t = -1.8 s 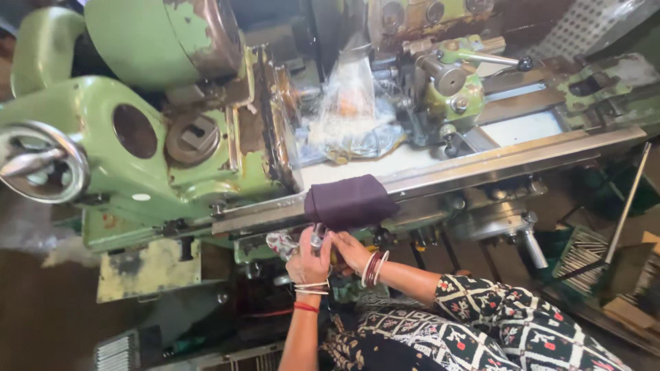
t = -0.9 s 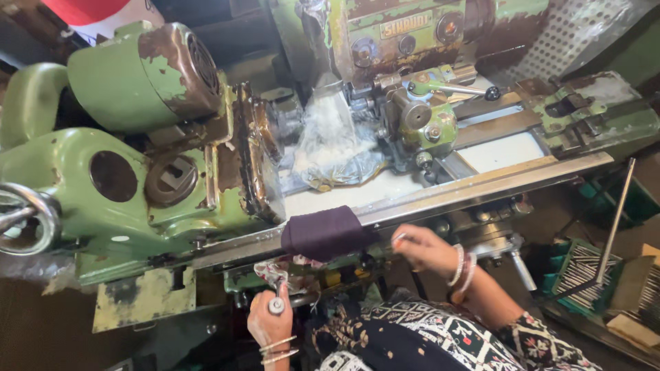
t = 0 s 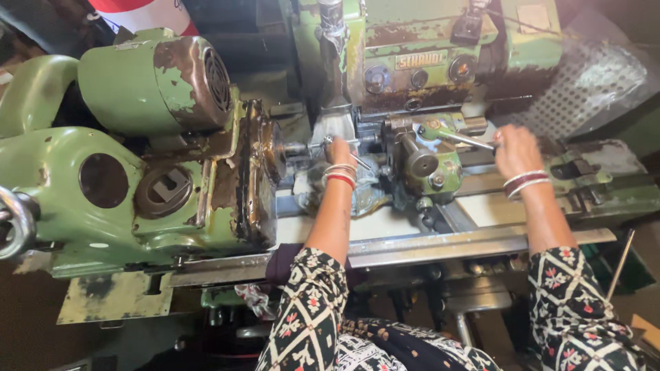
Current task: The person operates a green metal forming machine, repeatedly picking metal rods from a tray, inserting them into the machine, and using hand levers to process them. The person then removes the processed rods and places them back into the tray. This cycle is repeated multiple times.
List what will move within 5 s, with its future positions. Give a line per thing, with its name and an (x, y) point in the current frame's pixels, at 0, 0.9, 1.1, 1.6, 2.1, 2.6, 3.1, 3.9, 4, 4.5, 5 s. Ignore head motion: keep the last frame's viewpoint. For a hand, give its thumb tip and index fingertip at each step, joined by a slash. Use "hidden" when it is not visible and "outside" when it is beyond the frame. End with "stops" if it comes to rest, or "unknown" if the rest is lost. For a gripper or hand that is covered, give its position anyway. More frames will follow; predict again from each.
steel rod: (349, 154) (340, 146) (339, 145) (340, 146) (340, 143) (334, 143) (330, 148) (330, 145) (330, 145) (330, 145) hidden
steel rod: (332, 143) (332, 143) (332, 143) (332, 143) (332, 143) (335, 152) (339, 161) (315, 165) (311, 165) (284, 169) (240, 342)
small metal ring clamp: (329, 141) (318, 139) (318, 139) (320, 139) (319, 136) (313, 142) (313, 149) (307, 151) (307, 151) hidden hidden
small metal ring clamp: hidden hidden hidden hidden hidden hidden hidden hidden hidden (274, 171) (254, 312)
small steel key wrench: (506, 161) (491, 151) (491, 151) (494, 149) (495, 147) (498, 146) (501, 146) hidden hidden hidden hidden
left hand: (332, 133)/(337, 135) (320, 132)/(323, 140) (319, 131)/(321, 138) (321, 130)/(326, 135) (322, 130)/(325, 133) (317, 130)/(319, 137) (313, 136)/(320, 138) (351, 139)/(351, 144) (365, 164)/(354, 161) (288, 183)/(269, 169) (261, 312)/(245, 312)
right hand: (505, 141)/(500, 135) (496, 148)/(492, 142) (496, 147)/(493, 140) (496, 141)/(494, 140) (496, 141)/(493, 139) (488, 155)/(493, 154) (506, 145)/(502, 140) outside (658, 229)/(655, 230) (496, 255)/(498, 259) (304, 285)/(300, 287)

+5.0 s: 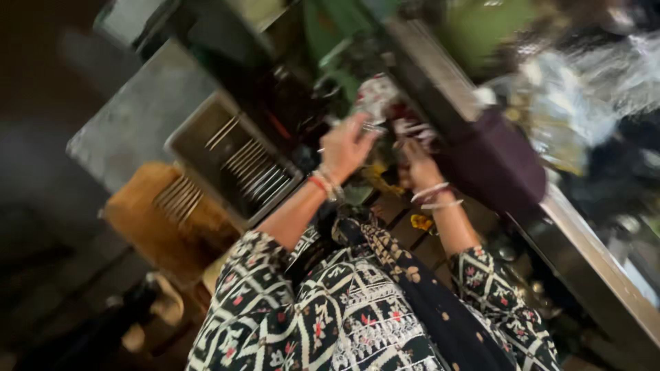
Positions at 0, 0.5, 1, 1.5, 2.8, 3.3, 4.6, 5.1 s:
steel rod: (349, 135) (321, 157) (317, 165) (270, 199) hidden hidden hidden hidden
steel rod: hidden hidden hidden hidden (319, 133) (353, 160) (397, 168) (385, 143)
small metal ring clamp: (371, 126) (355, 146) (358, 153) (395, 119) (367, 124) (371, 122) (388, 164) (385, 143)
small steel key wrench: hidden hidden hidden (403, 127) hidden hidden hidden (515, 223)
left hand: (376, 132)/(365, 117) (348, 150)/(340, 134) (362, 161)/(350, 145) (308, 177)/(286, 177) (321, 141)/(321, 131) (371, 133)/(375, 120) (411, 175)/(393, 164) (412, 139)/(388, 139)
right hand: (405, 147)/(401, 145) (366, 143)/(366, 156) (379, 150)/(372, 155) (408, 126)/(406, 129) (375, 131)/(370, 139) (393, 132)/(394, 130) (410, 164)/(396, 179) (509, 224)/(496, 226)

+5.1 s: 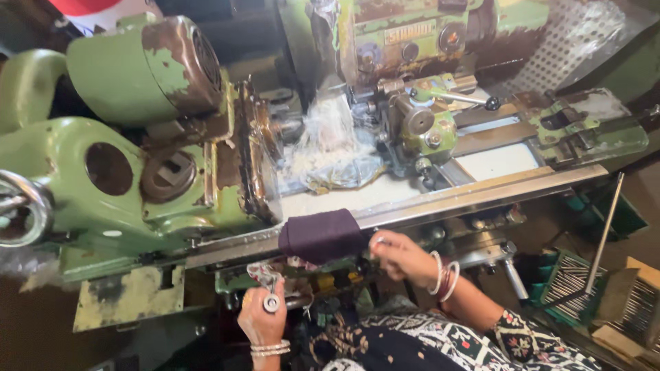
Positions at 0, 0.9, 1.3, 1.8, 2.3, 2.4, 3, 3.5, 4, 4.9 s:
steel rod: hidden (330, 114) (330, 114) (330, 114) (330, 114) (330, 114) (330, 114) (330, 114) (333, 127) (333, 129)
steel rod: (271, 303) (298, 109) (346, 123) (341, 118) (340, 118) (339, 118) (340, 118) (340, 118) (334, 115) (332, 118)
small metal ring clamp: (271, 303) (299, 109) (325, 113) (322, 111) (319, 111) (318, 111) (318, 111) (317, 112) (310, 115) (311, 121)
small steel key wrench: (379, 242) (508, 91) (497, 100) (487, 109) (488, 108) (488, 107) (489, 108) (489, 108) hidden hidden
left hand: (282, 281)/(271, 299) (320, 101)/(319, 125) (328, 102)/(336, 110) (322, 103)/(327, 107) (320, 105)/(324, 109) (319, 104)/(323, 109) (319, 104)/(327, 110) (320, 103)/(323, 107) (311, 105)/(315, 109) (304, 109)/(314, 110)
right hand: (377, 248)/(377, 256) (496, 97)/(496, 98) (491, 98)/(485, 93) (487, 104)/(484, 99) (489, 104)/(485, 99) (489, 103)/(485, 98) (490, 103)/(486, 98) (491, 103)/(488, 99) (486, 111)/(489, 110) (487, 117)/(486, 105)

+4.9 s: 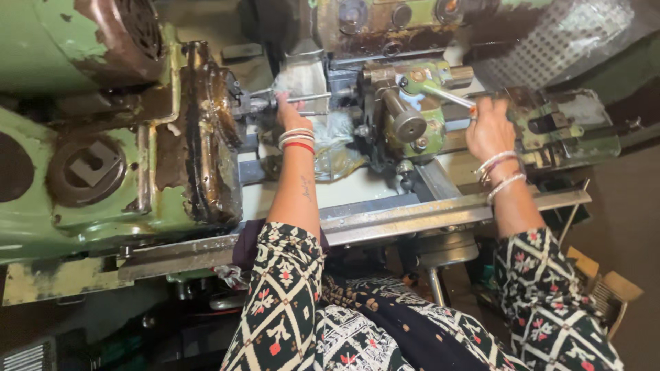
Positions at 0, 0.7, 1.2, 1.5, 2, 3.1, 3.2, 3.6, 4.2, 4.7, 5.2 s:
steel rod: (304, 113) (318, 115) (128, 293) (205, 321) (194, 363) outside outside outside outside outside outside
small metal ring clamp: hidden hidden (102, 279) (212, 297) (234, 319) (255, 255) (258, 259) (256, 261) (268, 254) (267, 239) (253, 242)
small steel key wrench: hidden hidden hidden hidden hidden (264, 258) (266, 262) (266, 265) (277, 258) (277, 243) (264, 245)
left hand: (272, 84)/(283, 84) (339, 114)/(328, 106) (128, 270)/(117, 265) (218, 300)/(198, 301) (231, 329)/(213, 324) outside outside outside outside outside outside
right hand: (475, 121)/(476, 107) (501, 208)/(505, 195) (400, 255)/(396, 245) (285, 269)/(284, 271) (241, 304)/(244, 310) (266, 254)/(270, 257) (268, 257)/(272, 261) (267, 261)/(273, 264) (277, 253)/(281, 255) (278, 238)/(286, 243) (264, 240)/(271, 245)

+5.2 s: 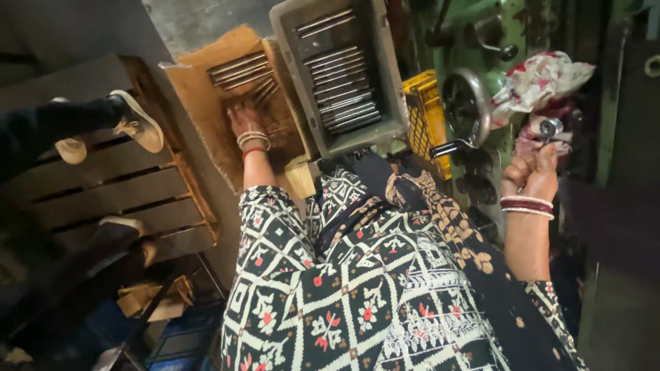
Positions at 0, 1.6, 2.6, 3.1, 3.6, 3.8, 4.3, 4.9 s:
steel rod: (253, 95) (485, 154) outside outside outside stops
small metal ring clamp: (550, 128) (515, 117) (586, 252) outside outside stops
small steel key wrench: (544, 142) hidden hidden outside outside stops
left hand: (250, 102)/(245, 86) (502, 134)/(514, 114) (635, 294)/(627, 270) outside outside outside outside outside
right hand: (554, 144)/(542, 151) (506, 135)/(494, 140) (552, 227)/(530, 241) outside outside stops

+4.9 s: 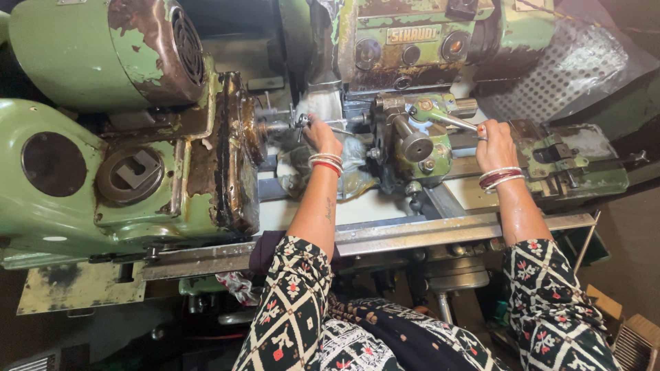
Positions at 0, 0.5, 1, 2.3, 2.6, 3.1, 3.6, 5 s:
steel lever with black ball knob: (456, 122) (451, 130) (458, 119) (421, 127) (421, 127) hidden hidden hidden
steel rod: (320, 122) (322, 136) (324, 141) (308, 143) (278, 134) (258, 232) (239, 332) (251, 342)
steel rod: (329, 128) (322, 122) (319, 128) (299, 129) (299, 129) hidden hidden hidden
small metal ring clamp: (303, 121) (300, 119) (298, 127) (265, 132) hidden hidden hidden hidden
small metal ring clamp: hidden hidden hidden hidden (282, 128) (267, 216) (252, 306) (271, 294)
left hand: (306, 111)/(310, 117) (299, 108)/(307, 109) (299, 114)/(303, 115) (318, 156)/(304, 150) (291, 147)/(269, 138) (195, 296)/(179, 305) (261, 307)/(242, 303) (254, 341)/(255, 341)
right hand: (484, 134)/(482, 129) (476, 144)/(478, 141) (489, 131)/(486, 126) (559, 242)/(565, 234) (489, 253)/(491, 254) (338, 301)/(338, 301) (273, 290)/(276, 296) (270, 281)/(271, 283)

